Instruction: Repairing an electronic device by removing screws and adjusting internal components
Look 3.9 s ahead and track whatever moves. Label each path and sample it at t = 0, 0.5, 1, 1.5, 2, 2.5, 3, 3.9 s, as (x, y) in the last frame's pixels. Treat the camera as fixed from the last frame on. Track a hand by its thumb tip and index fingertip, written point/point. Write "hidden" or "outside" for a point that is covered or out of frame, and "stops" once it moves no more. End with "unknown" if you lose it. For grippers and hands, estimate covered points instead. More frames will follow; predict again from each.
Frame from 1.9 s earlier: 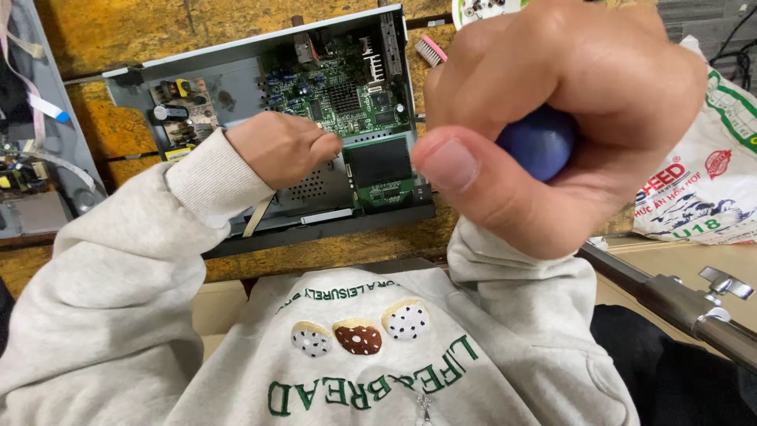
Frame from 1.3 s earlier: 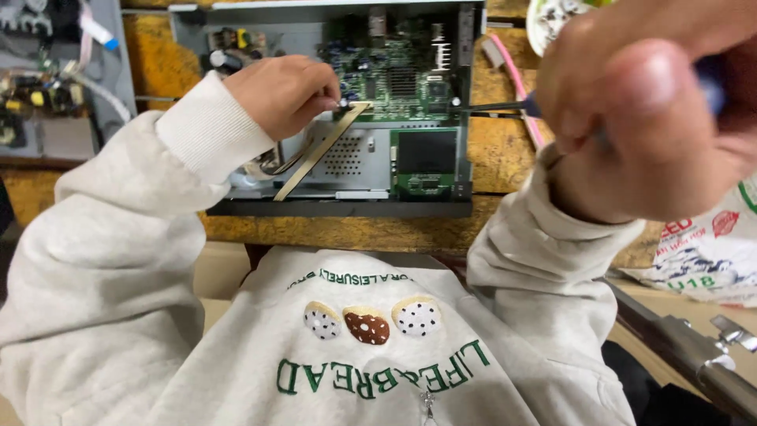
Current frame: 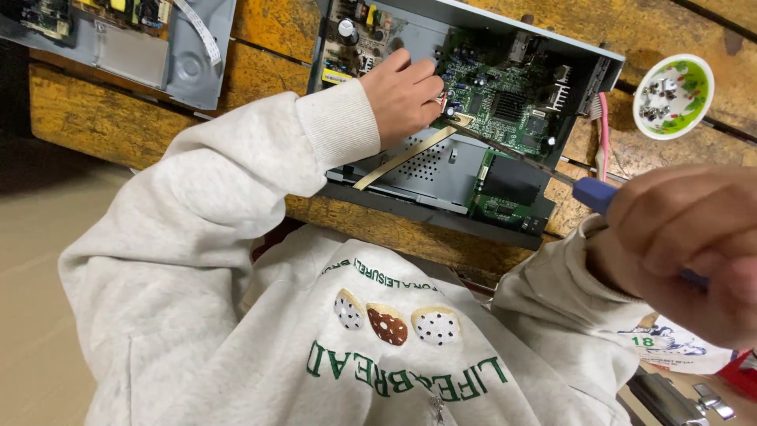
blue-handled screwdriver: (594, 194) (577, 202) (592, 189) (604, 195) (625, 231) (568, 218) (560, 224) (604, 225)
left hand: (422, 103)/(428, 103) (419, 105)/(434, 100) (427, 94)/(437, 98) (419, 91)/(415, 102) (422, 81)/(404, 104) (433, 86)/(417, 96) (441, 94)/(438, 109) (433, 102)/(421, 118)
right hand: (714, 258)/(696, 279) (686, 297)/(659, 306) (701, 257)/(678, 264) (744, 274)/(714, 280) outside/(707, 340) (657, 342)/(634, 318) (638, 349)/(617, 324) (639, 336)/(614, 318)

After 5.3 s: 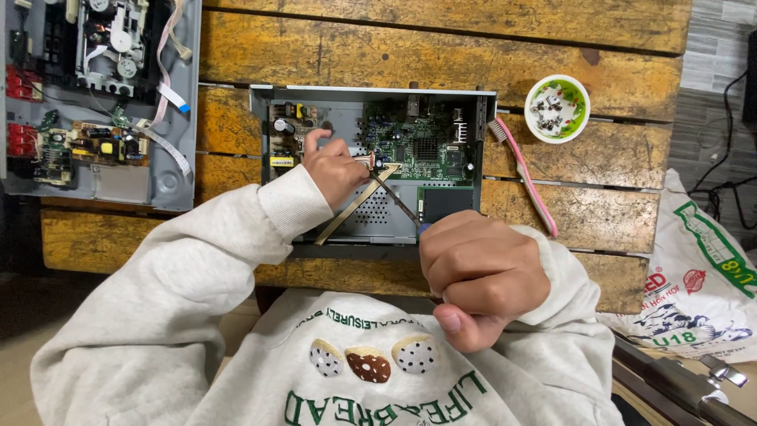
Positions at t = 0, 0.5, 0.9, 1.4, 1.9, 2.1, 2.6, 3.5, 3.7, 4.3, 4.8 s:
blue-handled screwdriver: (423, 227) (429, 216) (424, 211) (424, 212) (425, 209) (424, 210) (421, 211) (447, 201) (441, 202) (434, 202) (438, 196)
left hand: (366, 174)/(364, 175) (370, 175)/(367, 172) (371, 182)/(364, 170) (369, 172)/(357, 177) (369, 177)/(359, 178) (363, 167)/(349, 179) (369, 173)/(359, 177) (354, 163)/(357, 173) (358, 155)/(359, 169) (357, 155)/(356, 171) (374, 168)/(371, 167)
right hand: (446, 311)/(455, 301) (465, 281)/(470, 278) (487, 264)/(496, 257) (494, 259)/(505, 254) (492, 261)/(503, 252) (492, 262)/(503, 254) (486, 265)/(500, 256) (540, 238)/(535, 245) (530, 236)/(526, 243) (512, 239)/(520, 242) (505, 234)/(512, 238)

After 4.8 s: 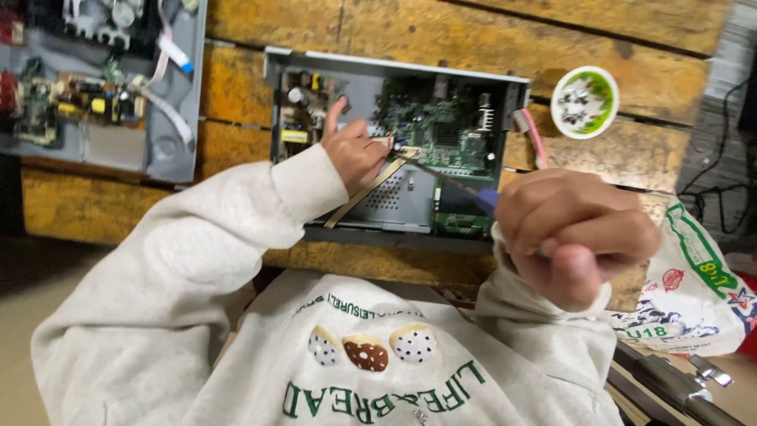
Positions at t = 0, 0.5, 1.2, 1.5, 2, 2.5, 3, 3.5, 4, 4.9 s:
blue-handled screwdriver: (487, 200) (512, 206) (519, 175) (518, 172) (542, 193) outside (725, 1) outside outside outside
left hand: (386, 153)/(384, 152) (384, 159)/(380, 155) (381, 145)/(370, 161) (369, 144)/(365, 165) (384, 148)/(380, 155) (383, 151)/(380, 153) stops
right hand: (566, 249)/(564, 250) (565, 258)/(555, 256) (474, 189)/(530, 154) (474, 184)/(531, 149) (489, 200)/(578, 171) outside outside outside outside outside

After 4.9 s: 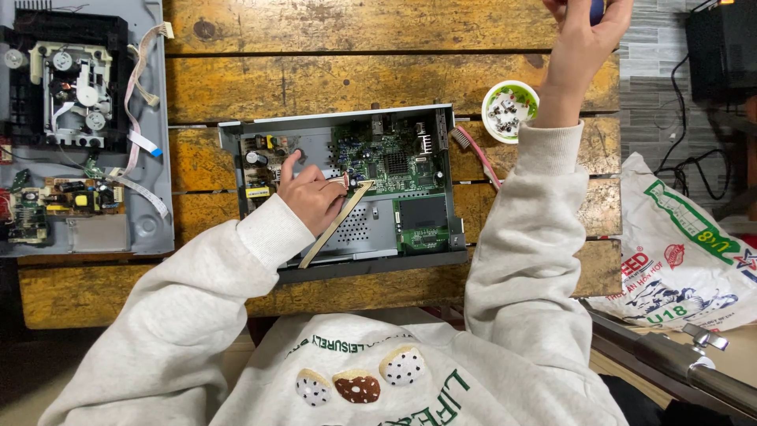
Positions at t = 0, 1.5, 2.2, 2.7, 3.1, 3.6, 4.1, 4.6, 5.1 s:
blue-handled screwdriver: (595, 9) (423, 186) (416, 191) (410, 192) (396, 196) (335, 170) (300, 189) (302, 190) (329, 187)
right hand: outside (425, 197)/(455, 142) (418, 204)/(452, 151) (410, 202)/(441, 151) (389, 219)/(420, 156) (349, 176)/(363, 137) (320, 209)/(311, 139) (316, 209)/(317, 172) (354, 202)/(340, 188)

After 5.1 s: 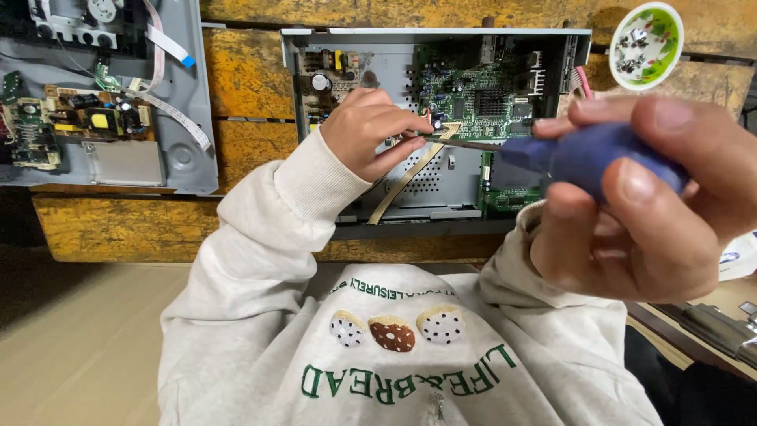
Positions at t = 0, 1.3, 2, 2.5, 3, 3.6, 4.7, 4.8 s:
blue-handled screwdriver: (562, 157) (542, 227) (423, 177) (348, 182) (642, 218) (614, 199) (600, 219) (594, 227)
left hand: (422, 139)/(427, 130) (422, 141)/(424, 135) (393, 120)/(432, 100) (465, 123)/(448, 135) (411, 133)/(416, 110) (408, 116)/(409, 125) (403, 131)/(407, 124) (403, 128)/(406, 125)
right hand: (583, 180)/(627, 173) (623, 365)/(623, 349) (540, 168)/(575, 106) (405, 299)/(430, 155) (683, 292)/(676, 200) (696, 265)/(629, 172) (661, 284)/(609, 193) (647, 282)/(604, 200)

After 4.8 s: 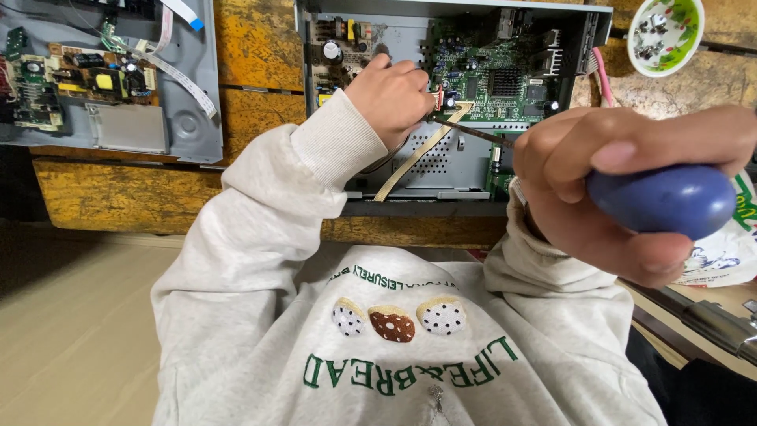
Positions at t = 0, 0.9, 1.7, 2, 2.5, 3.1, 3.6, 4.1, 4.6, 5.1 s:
blue-handled screwdriver: (621, 192) (581, 197) (632, 107) (638, 89) (549, 135) (569, 65) (560, 111) (586, 122) (551, 102) (598, 141)
left hand: (412, 112)/(415, 110) (422, 103)/(420, 96) (420, 100)/(423, 101) (413, 118)/(419, 107) (440, 112)/(417, 106) (415, 121)/(422, 106) (414, 116)/(419, 104) (418, 117)/(421, 104) (413, 114)/(422, 101) (422, 100)/(418, 103)
right hand: (677, 247)/(632, 165) (619, 267)/(599, 158) outside/(603, 91) outside (590, 209)/(568, 141) (632, 112)/(660, 27) (610, 179)/(626, 119) (636, 177)/(673, 101) (605, 152)/(582, 84) (710, 194)/(675, 105)

